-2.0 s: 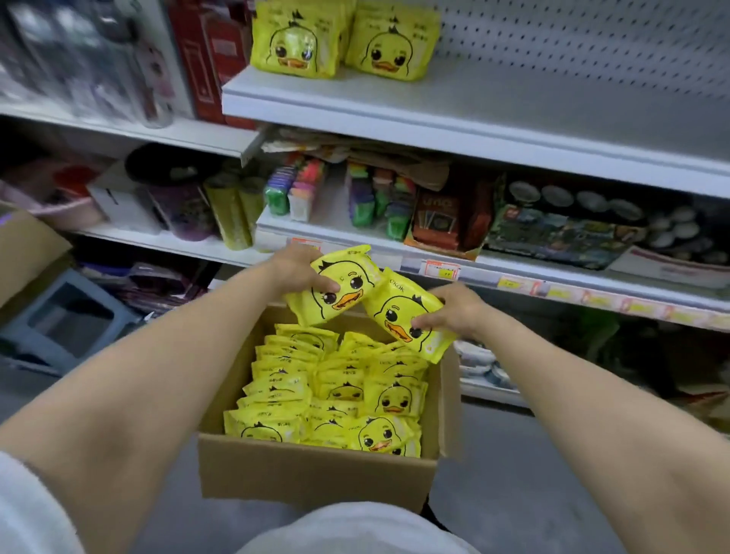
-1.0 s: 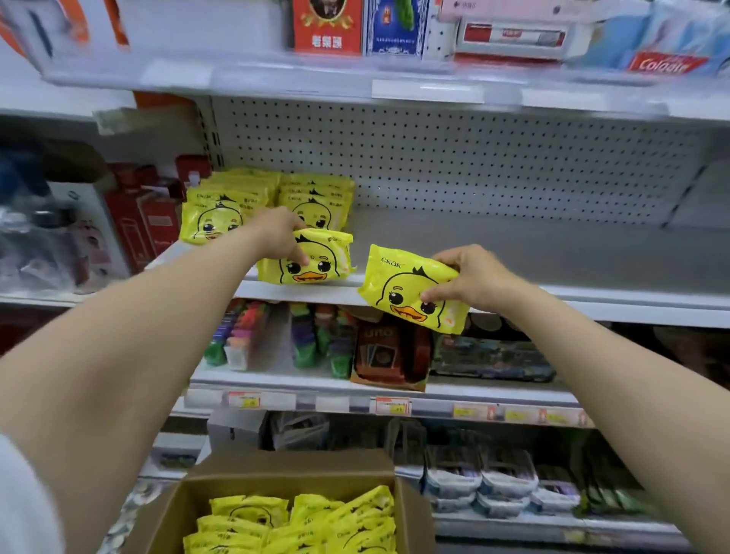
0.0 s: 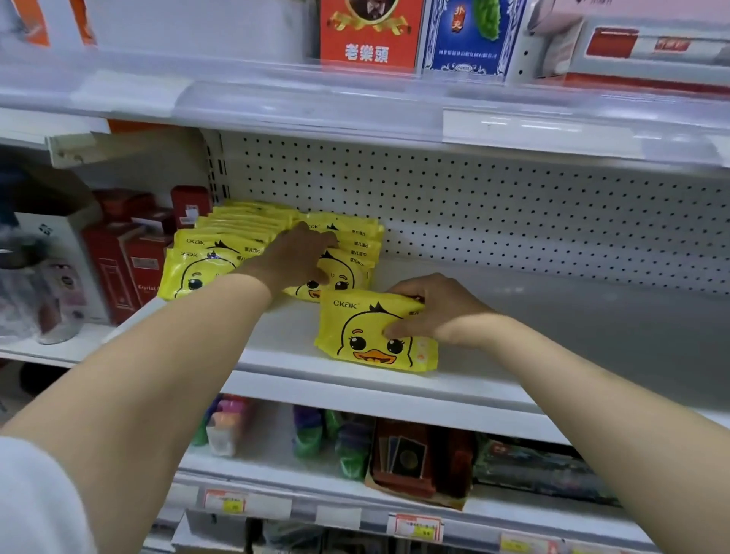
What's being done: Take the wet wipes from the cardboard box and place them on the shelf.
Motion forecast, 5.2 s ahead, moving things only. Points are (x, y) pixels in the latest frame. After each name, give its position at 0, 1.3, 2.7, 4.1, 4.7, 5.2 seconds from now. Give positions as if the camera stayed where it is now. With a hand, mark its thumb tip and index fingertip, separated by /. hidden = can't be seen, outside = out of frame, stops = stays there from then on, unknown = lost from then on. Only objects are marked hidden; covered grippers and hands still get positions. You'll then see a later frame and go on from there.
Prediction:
yellow duck wet wipes pack: (376, 332) (315, 288) stops
left hand: (327, 286)/(336, 247) (243, 426)/(237, 343) outside outside outside outside
right hand: (386, 334)/(378, 306) (317, 429)/(318, 349) outside outside outside outside

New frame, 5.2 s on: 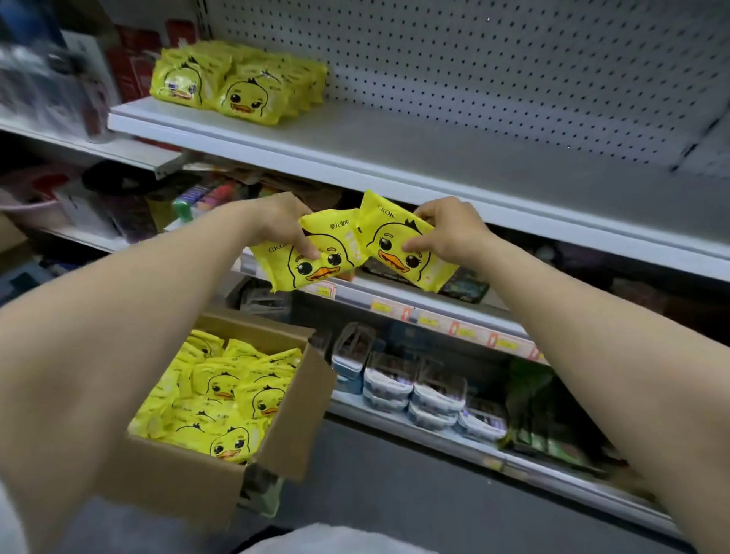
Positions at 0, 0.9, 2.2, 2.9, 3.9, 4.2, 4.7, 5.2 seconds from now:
yellow duck wet wipes pack: (310, 249) (363, 129) (357, 94) (355, 86) (362, 72) hidden hidden hidden
yellow duck wet wipes pack: (405, 242) (450, 128) (387, 102) (386, 101) (352, 87) (359, 87) stops
left hand: (313, 261)/(317, 246) (373, 132)/(369, 116) (345, 105)/(352, 64) (363, 77)/(361, 50) (346, 82)/(340, 58) (359, 86)/(360, 51) (358, 108)/(360, 72) (296, 231)/(288, 185)
right hand: (398, 249)/(409, 234) (448, 138)/(453, 121) (391, 111)/(392, 91) (390, 109)/(391, 91) (373, 90)/(383, 67) (389, 87)/(401, 62) (404, 109)/(405, 71) (363, 221)/(347, 182)

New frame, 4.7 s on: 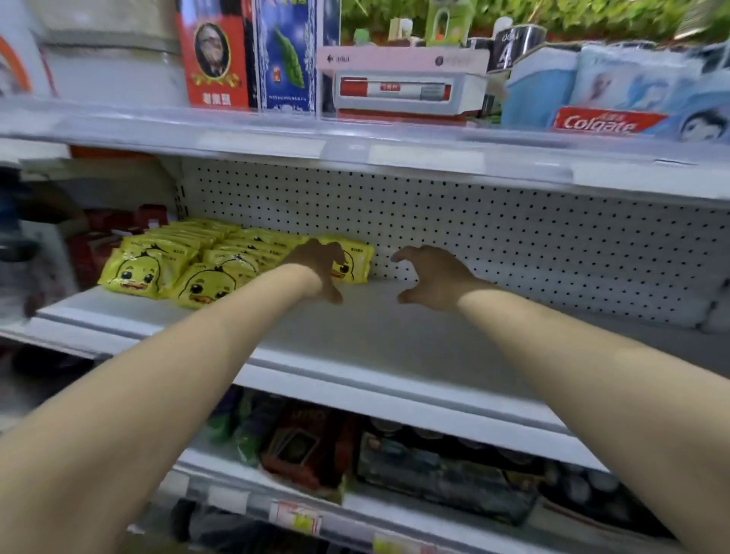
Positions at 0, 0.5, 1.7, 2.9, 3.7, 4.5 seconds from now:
left hand: (342, 301)/(342, 260) (250, 539)/(243, 443) outside outside outside outside
right hand: (397, 299)/(393, 257) (358, 504)/(331, 430) outside outside outside (224, 545)/(240, 531)

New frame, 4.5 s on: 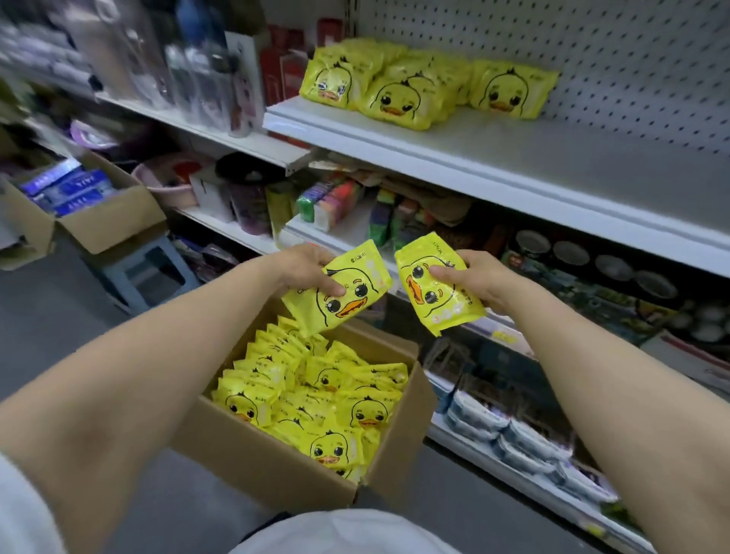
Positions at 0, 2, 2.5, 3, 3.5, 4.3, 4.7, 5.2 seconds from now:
yellow duck wet wipes pack: (340, 288) (492, 117) hidden hidden hidden hidden hidden hidden
yellow duck wet wipes pack: (436, 283) (557, 124) (520, 111) (494, 98) (500, 96) stops
left hand: (343, 297)/(347, 283) (500, 123)/(506, 100) unknown
right hand: (428, 271)/(433, 271) (561, 124)/(571, 105) (525, 109)/(534, 87) (499, 97)/(514, 64) (466, 111)/(477, 66) (334, 279)/(343, 244) (331, 353)/(340, 334) (319, 372)/(329, 357)

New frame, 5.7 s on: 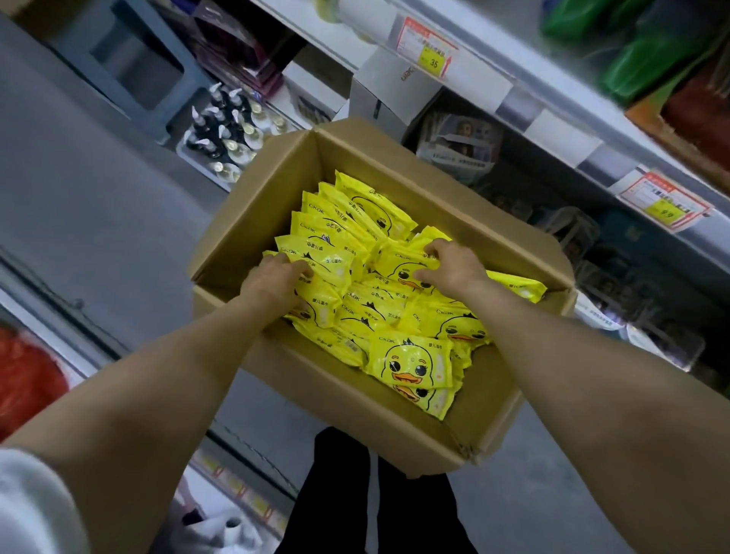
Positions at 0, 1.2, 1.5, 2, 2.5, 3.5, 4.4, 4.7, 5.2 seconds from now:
yellow duck wet wipes pack: (306, 299) (355, 255) (453, 184) hidden hidden hidden hidden hidden hidden
yellow duck wet wipes pack: (405, 268) (481, 260) (640, 193) hidden hidden hidden hidden hidden hidden
left hand: (309, 311)/(309, 273) (394, 229)/(365, 223) (482, 257)/(453, 182) unknown
right hand: (412, 275)/(427, 251) (470, 230)/(477, 217) (615, 227)/(727, 91) unknown

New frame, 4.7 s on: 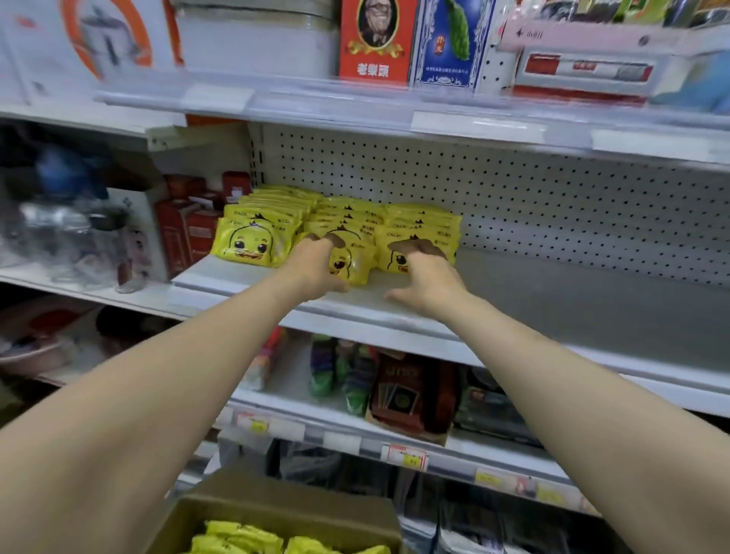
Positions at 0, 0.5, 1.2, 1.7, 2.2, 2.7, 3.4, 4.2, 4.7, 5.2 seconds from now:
yellow duck wet wipes pack: outside outside outside outside outside outside (239, 514) (363, 307) (413, 282) (411, 263)
yellow duck wet wipes pack: hidden (245, 531) (245, 531) (245, 531) (250, 537) outside (331, 456) (469, 260) (509, 272) (503, 282)
left hand: (348, 287)/(339, 244) (247, 434)/(251, 371) outside outside outside outside (239, 524)/(241, 502) (364, 315)/(359, 295) (412, 286)/(411, 266) (421, 265)/(418, 241)
right hand: (388, 294)/(394, 246) (310, 439)/(309, 382) outside/(263, 540) outside/(235, 550) outside/(240, 545) (253, 547)/outside (319, 475)/(335, 426) (472, 272)/(485, 256) (520, 275)/(526, 261) (522, 282)/(519, 271)

